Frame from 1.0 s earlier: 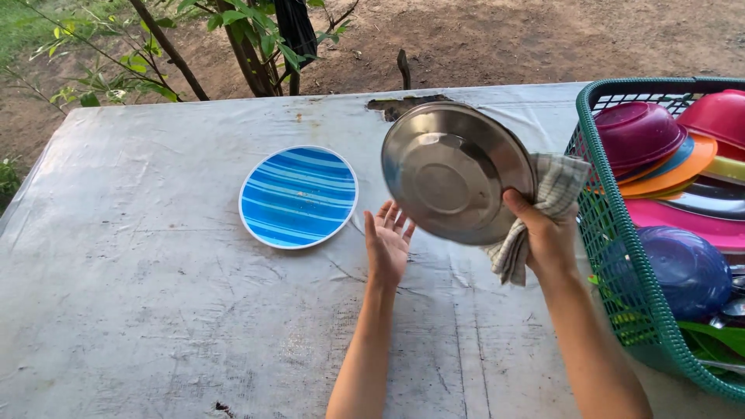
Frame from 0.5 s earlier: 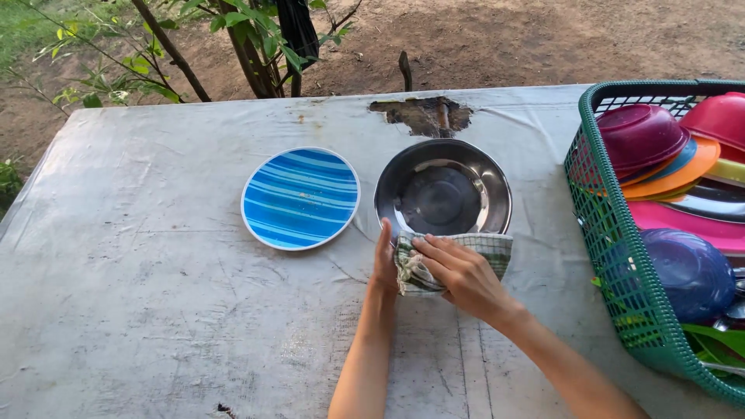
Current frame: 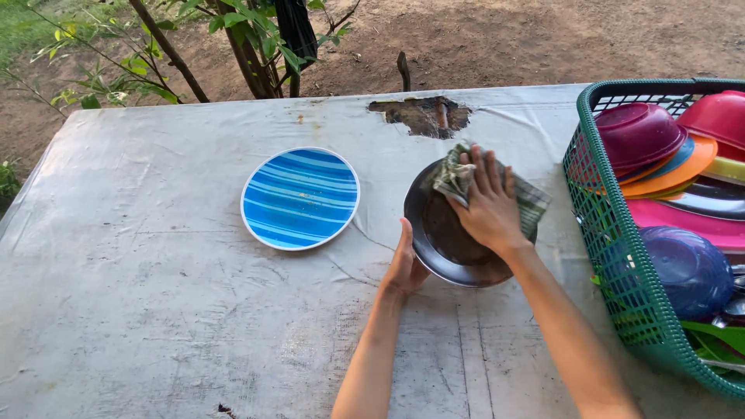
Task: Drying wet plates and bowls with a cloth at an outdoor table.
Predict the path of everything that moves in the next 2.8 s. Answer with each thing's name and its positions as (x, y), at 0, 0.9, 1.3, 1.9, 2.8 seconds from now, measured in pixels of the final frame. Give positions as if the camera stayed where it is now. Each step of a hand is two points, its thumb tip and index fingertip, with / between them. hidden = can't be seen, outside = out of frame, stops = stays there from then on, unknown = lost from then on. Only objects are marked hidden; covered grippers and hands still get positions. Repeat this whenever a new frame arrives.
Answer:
stainless steel plate: (466, 225) (452, 213) (414, 207) (314, 204) (310, 205)
checked dish cloth: (489, 189) (491, 183) (479, 186) (361, 187) (400, 152)
left hand: (403, 220)/(442, 215) (393, 218)/(426, 207) (347, 203)/(375, 197) (262, 206)/(261, 202) (281, 188)/(276, 183)
right hand: (450, 196)/(469, 153) (492, 215)/(483, 177) (465, 182)/(473, 175) (354, 190)/(361, 165) (392, 158)/(402, 134)

